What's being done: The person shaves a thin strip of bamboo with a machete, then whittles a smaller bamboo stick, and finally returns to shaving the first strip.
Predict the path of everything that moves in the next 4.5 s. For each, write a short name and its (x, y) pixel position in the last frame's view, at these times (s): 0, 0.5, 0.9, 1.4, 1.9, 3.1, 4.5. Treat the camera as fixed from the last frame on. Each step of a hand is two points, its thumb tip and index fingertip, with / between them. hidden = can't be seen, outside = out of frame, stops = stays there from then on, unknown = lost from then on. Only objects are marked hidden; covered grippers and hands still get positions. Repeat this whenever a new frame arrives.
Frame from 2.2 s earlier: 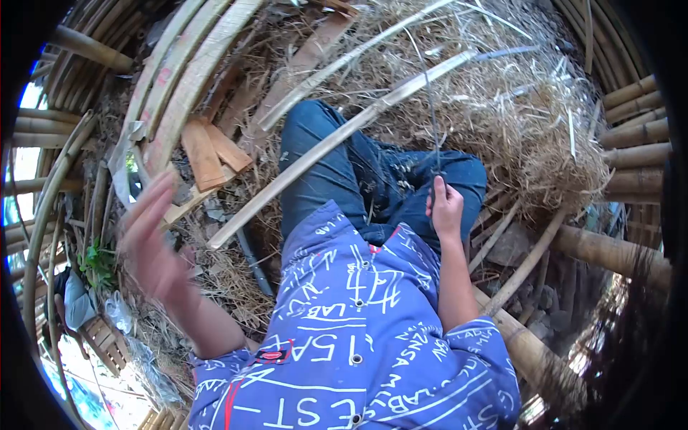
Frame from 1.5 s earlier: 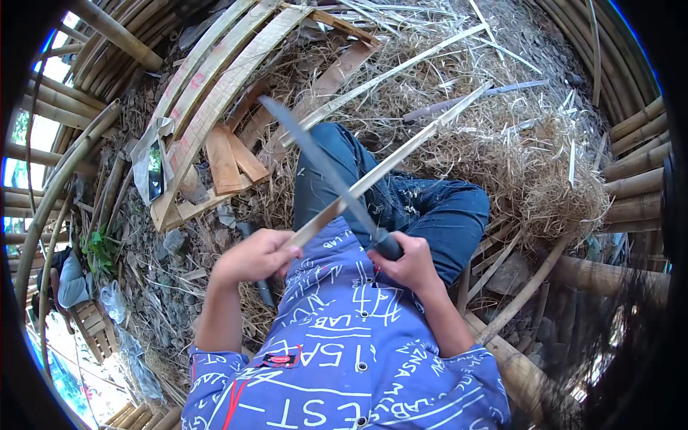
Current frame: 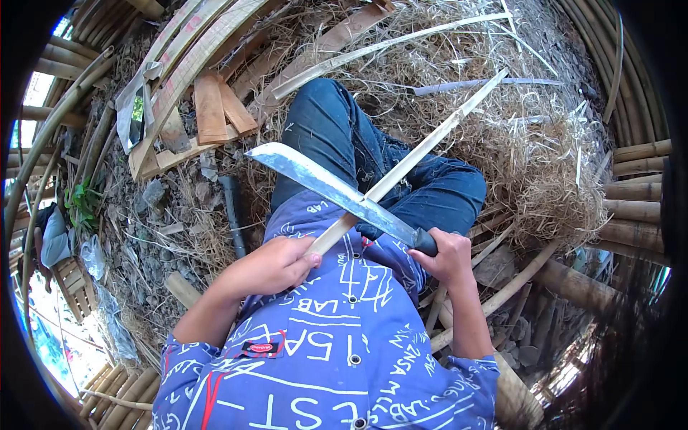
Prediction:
pale bamboo strip: (394, 175) (406, 174) (398, 174) (408, 174) (402, 170) (402, 170) (412, 158)
machete with black handle: (346, 197) (308, 192) (330, 180) (338, 188) (471, 164) (379, 166) (347, 180)
left hand: (321, 253)/(313, 261) (332, 261)/(320, 263) (329, 252)/(320, 262) (356, 243)/(328, 268) (342, 239)/(318, 263) (341, 240)/(321, 260) (360, 207)/(351, 223)
right hand: (408, 250)/(432, 241) (370, 249)/(401, 241) (385, 235)/(416, 230) (392, 239)/(425, 235) (483, 220)/(493, 230) (423, 218)/(449, 222) (393, 232)/(421, 230)

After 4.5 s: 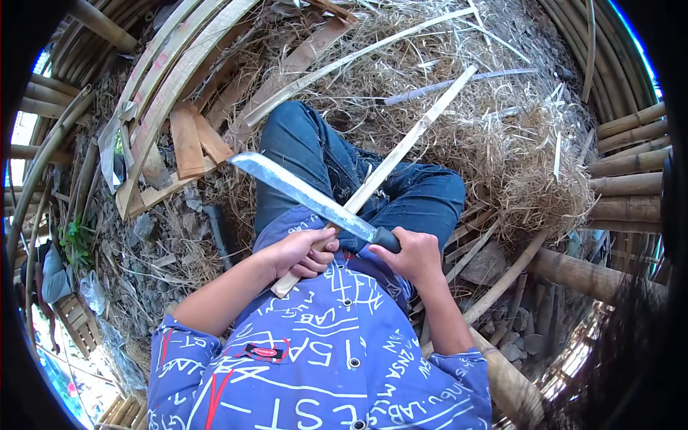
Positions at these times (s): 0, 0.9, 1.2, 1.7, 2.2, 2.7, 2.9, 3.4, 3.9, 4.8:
pale bamboo strip: (382, 172) (373, 175) (374, 174) (379, 170) (378, 172) (392, 163) (392, 159) (395, 150) (396, 153) (392, 148)
machete with black handle: (319, 202) (320, 204) (361, 156) (371, 161) (364, 174) (363, 167) (415, 124) (418, 117) (431, 121) (417, 125)
left hand: (333, 228)/(326, 244) (331, 237)/(328, 250) (330, 235)/(331, 250) (332, 237)/(338, 251) (329, 240)/(336, 254) (333, 242)/(338, 257) (330, 232)/(336, 247) (321, 228)/(327, 242) (321, 238)/(325, 251) (306, 237)/(313, 245)
right hand: (368, 248)/(397, 242) (379, 236)/(408, 231) (399, 207)/(425, 210) (402, 217)/(426, 220) (410, 223)/(436, 220) (412, 206)/(437, 203) (437, 167)/(454, 177) (432, 161)/(447, 173) (449, 155)/(440, 187) (428, 174)/(448, 185)

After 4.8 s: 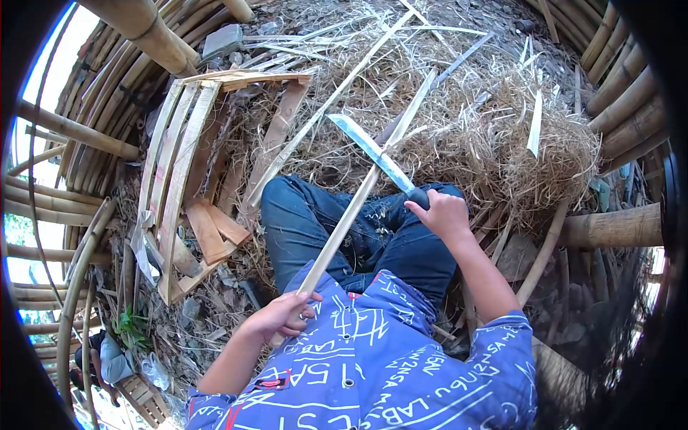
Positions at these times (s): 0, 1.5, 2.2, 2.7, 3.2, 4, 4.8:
machete with black handle: (382, 160) (372, 168) (381, 157) (380, 159) (367, 171) (382, 163) (388, 168)
left hand: (307, 292)/(318, 298) (329, 289)/(326, 303) stops
right hand: (406, 203)/(433, 203) (403, 219)/(418, 221) (410, 205)/(423, 200) (419, 205)/(431, 195) (393, 218)/(413, 219) (410, 223)/(419, 211) (400, 229)/(401, 222)

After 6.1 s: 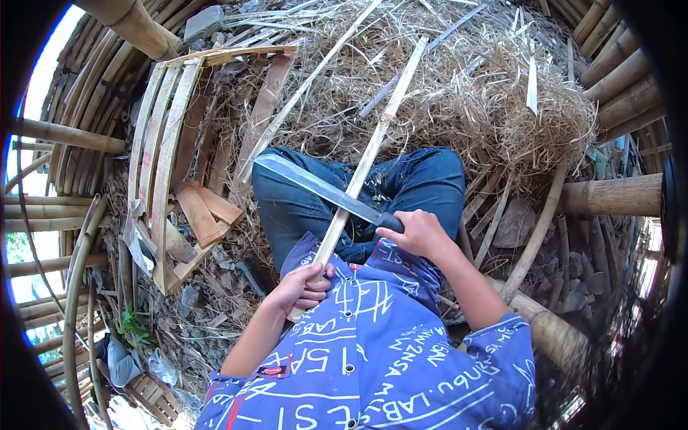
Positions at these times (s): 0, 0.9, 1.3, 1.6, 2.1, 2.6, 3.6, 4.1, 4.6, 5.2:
pale bamboo strip: (363, 169) (359, 172) (357, 174) (357, 176) (355, 177) (354, 176) (350, 178) (350, 178) (354, 175) (360, 166)
machete with black handle: (331, 193) (347, 181) (345, 181) (346, 180) (345, 181) (344, 183) (333, 197) (332, 187) (311, 216) (344, 170)
left hand: (320, 261)/(327, 271) (314, 255)/(325, 269) (314, 255)/(326, 268) (315, 258)/(327, 268) (316, 258)/(327, 268) (311, 269)/(320, 275) (307, 263)/(306, 283) (310, 266)/(309, 282) (315, 266)/(316, 283) (315, 269)/(317, 283)
right hand: (378, 230)/(400, 227) (406, 231)/(403, 221) (403, 234)/(401, 220) (389, 233)/(400, 223) (386, 222)/(399, 225) (383, 231)/(395, 224) (373, 254)/(376, 246) (379, 245)/(382, 239) (373, 254)/(380, 243) (401, 219)/(402, 211)

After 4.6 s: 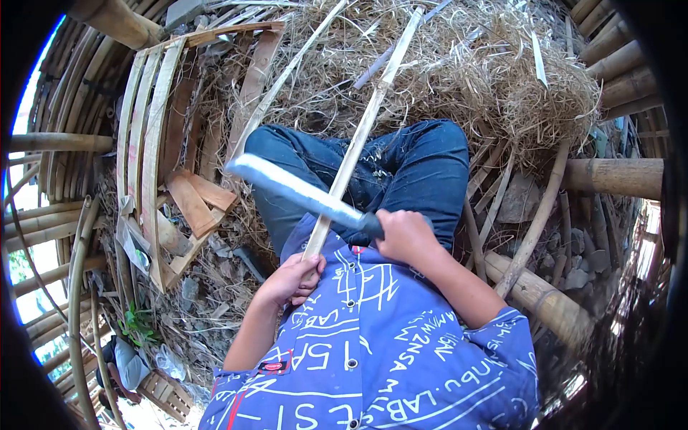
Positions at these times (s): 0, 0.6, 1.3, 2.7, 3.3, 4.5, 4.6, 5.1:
pale bamboo strip: (355, 150) (361, 140) (363, 135) (357, 135) stops
machete with black handle: (310, 197) (343, 146) (336, 143) (360, 107) (331, 139) (369, 92) (369, 92) (364, 105)
left hand: (318, 251)/(319, 268) (317, 254)/(321, 269) (320, 254)/(322, 266) (308, 257)/(314, 270) (308, 257)/(314, 268) (305, 258)/(312, 269) (306, 255)/(313, 266) (302, 249)/(310, 266)
right hand: (378, 234)/(385, 222) (406, 196)/(407, 187) (398, 195)/(398, 186) (408, 163)/(409, 157) (398, 193)/(394, 185) (420, 148)/(419, 144) (418, 149)/(419, 144) (402, 170)/(405, 163)

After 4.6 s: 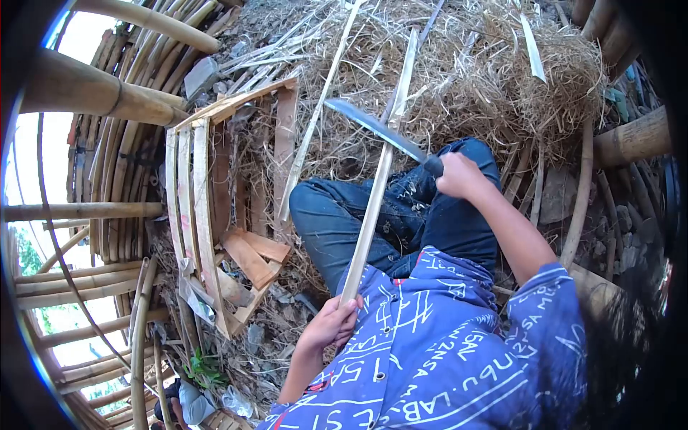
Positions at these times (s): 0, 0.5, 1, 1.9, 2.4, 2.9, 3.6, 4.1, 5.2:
pale bamboo strip: (381, 180) (378, 181) (381, 205) (377, 230) (380, 225) (382, 219) (384, 217) (387, 213) (387, 221)
machete with black handle: (387, 133) (384, 147) (353, 231) (398, 173) (373, 227) (400, 163) (391, 160) (378, 192) (409, 146)
left hand: (354, 297)/(361, 305) (351, 291)/(359, 305) (374, 295)/(372, 310) (376, 298)/(382, 312) (382, 301)/(385, 307) (387, 303)/(386, 298) (389, 310)/(386, 301) stops
right hand: (444, 177)/(445, 171) (433, 201)/(435, 193) (409, 274)/(423, 266) (450, 210)/(470, 204) (436, 253)/(443, 245) (461, 193)/(466, 190) (450, 205)/(454, 202) (442, 225)/(446, 218) (451, 205)/(462, 202)

